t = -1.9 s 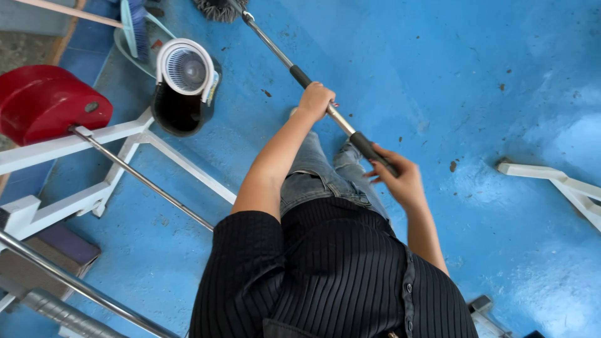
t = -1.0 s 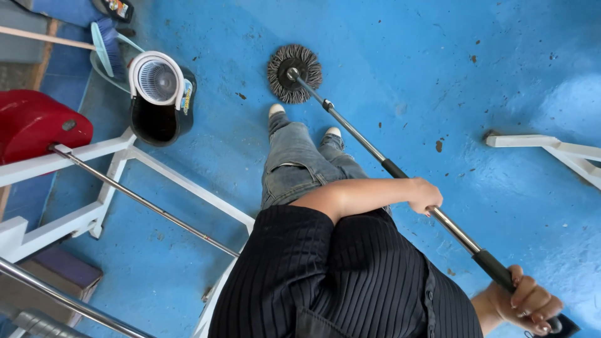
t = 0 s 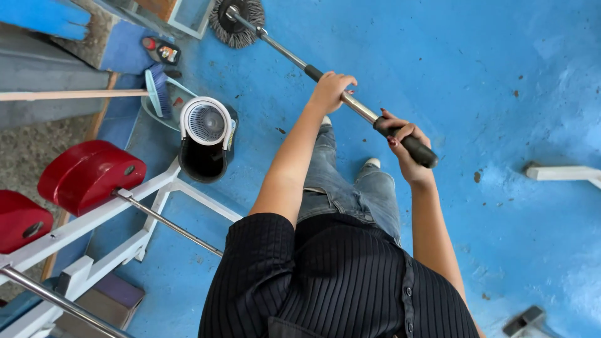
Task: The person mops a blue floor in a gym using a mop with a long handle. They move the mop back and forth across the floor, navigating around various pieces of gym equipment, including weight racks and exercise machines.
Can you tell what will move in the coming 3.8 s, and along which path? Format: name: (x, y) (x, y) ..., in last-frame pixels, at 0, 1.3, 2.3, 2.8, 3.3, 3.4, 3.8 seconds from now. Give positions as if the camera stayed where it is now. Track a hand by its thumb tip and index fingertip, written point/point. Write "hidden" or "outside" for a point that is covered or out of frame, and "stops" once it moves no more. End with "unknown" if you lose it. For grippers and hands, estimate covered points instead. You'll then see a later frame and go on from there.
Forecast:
spin mop with long metal handle: (315, 74) (486, 216) (361, 67) (436, 149) (536, 286) (531, 291) (519, 241)
left hand: (352, 93)/(353, 88) (494, 243)/(499, 251) (359, 95)/(370, 86) (435, 163)/(439, 161) (543, 322)/(548, 325) (535, 330)/(537, 330) (524, 276)/(526, 278)
right hand: (385, 141)/(392, 144) outside (429, 134)/(425, 130) (541, 240)/(535, 233) outside outside outside

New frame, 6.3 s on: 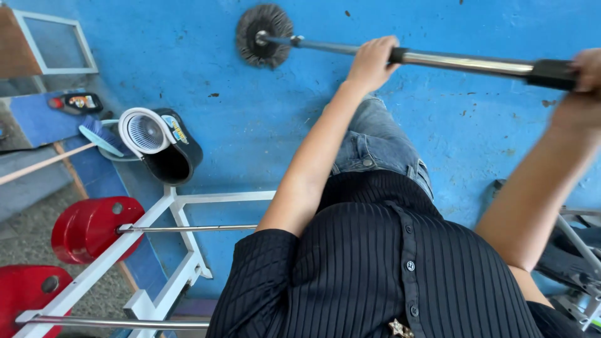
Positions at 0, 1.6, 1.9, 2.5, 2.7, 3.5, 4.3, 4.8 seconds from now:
spin mop with long metal handle: (393, 54) (562, 146) (489, 131) (306, 128) (311, 140) (444, 150) (261, 163) (309, 170)
left hand: (398, 65)/(397, 55) (559, 150)/(558, 154) (478, 130)/(475, 131) (303, 123)/(304, 118) (309, 130)/(310, 129) (438, 144)/(442, 146) (274, 146)/(270, 135) (324, 151)/(322, 151)

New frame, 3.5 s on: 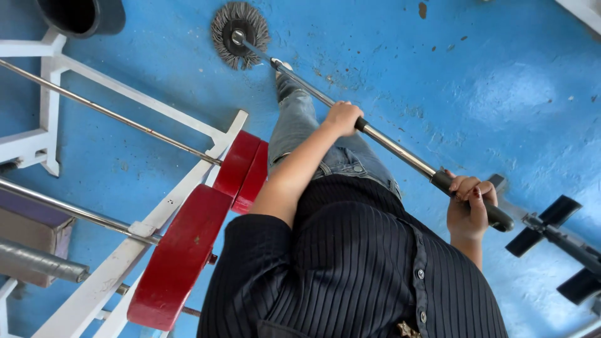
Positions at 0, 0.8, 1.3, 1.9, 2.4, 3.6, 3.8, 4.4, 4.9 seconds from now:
spin mop with long metal handle: (355, 120) (175, 18) (224, 59) (205, 29) (293, 102) (215, 73) (140, 61) (220, 78) (256, 103)
left hand: (354, 127)/(356, 130) (206, 39)/(208, 23) (254, 71)/(252, 68) (236, 45)/(235, 38) (305, 96)/(306, 93) (253, 81)/(245, 63) (224, 77)/(206, 60) (288, 66)/(276, 53) (328, 90)/(321, 100)
right hand: (474, 193)/(471, 201) (200, 35)/(212, 51) (276, 115)/(278, 117) (244, 54)/(252, 64) (365, 165)/(369, 162) (282, 83)/(282, 90) (222, 46)/(223, 50) (291, 80)/(292, 81) (329, 137)/(325, 136)

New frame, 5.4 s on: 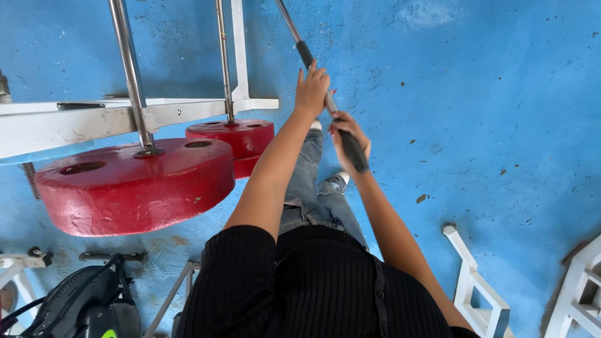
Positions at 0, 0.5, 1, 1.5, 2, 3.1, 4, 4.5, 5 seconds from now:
spin mop with long metal handle: (306, 56) (330, 123) (353, 221) (339, 186) (406, 232) (362, 284) outside outside outside
left hand: (331, 94)/(328, 85) (370, 146)/(359, 150) (392, 239)/(379, 242) (364, 195)/(355, 194) (445, 245)/(429, 248) (343, 266)/(345, 269) (317, 316)/(319, 323) outside outside
right hand: (333, 132)/(332, 128) (379, 213)/(372, 208) (420, 333)/(409, 321) (389, 280)/(385, 274) outside outside outside unknown

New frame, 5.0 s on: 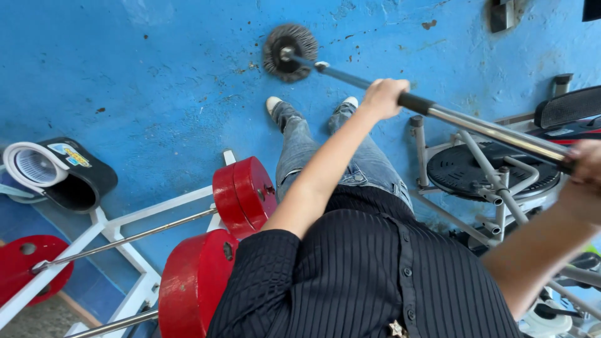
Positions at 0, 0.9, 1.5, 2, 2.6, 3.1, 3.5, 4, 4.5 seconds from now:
spin mop with long metal handle: (413, 103) (467, 120) (550, 89) (466, 134) (479, 76) (526, 29) (563, 57) (461, 89) (477, 110)
left hand: (402, 100)/(403, 103) (428, 112)/(438, 113) (475, 107)/(482, 109) (424, 135)/(424, 137) (447, 74)/(445, 80) (455, 46)/(481, 43) (466, 59)/(442, 78) (454, 85)/(449, 90) (458, 101)/(452, 102)
right hand: outside/(590, 179) outside outside (493, 305)/(458, 283) (459, 181)/(451, 169) (539, 78)/(536, 73) (488, 125)/(510, 111) (464, 122)/(458, 118) (514, 139)/(512, 135)

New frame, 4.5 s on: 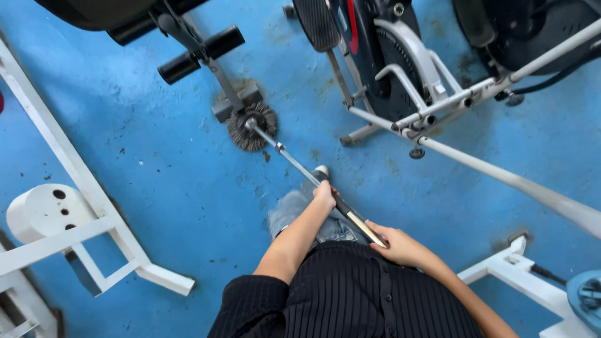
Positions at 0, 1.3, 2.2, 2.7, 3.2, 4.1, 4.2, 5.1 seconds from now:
spin mop with long metal handle: (339, 204) (312, 94) (320, 79) (299, 61) (312, 33) outside outside outside
left hand: (328, 180)/(329, 185) (312, 87)/(315, 95) (319, 61)/(317, 65) (310, 64)/(315, 73) (323, 33)/(330, 41) outside outside outside
right hand: (369, 242)/(363, 222) (320, 126)/(325, 108) (361, 104)/(357, 99) unknown

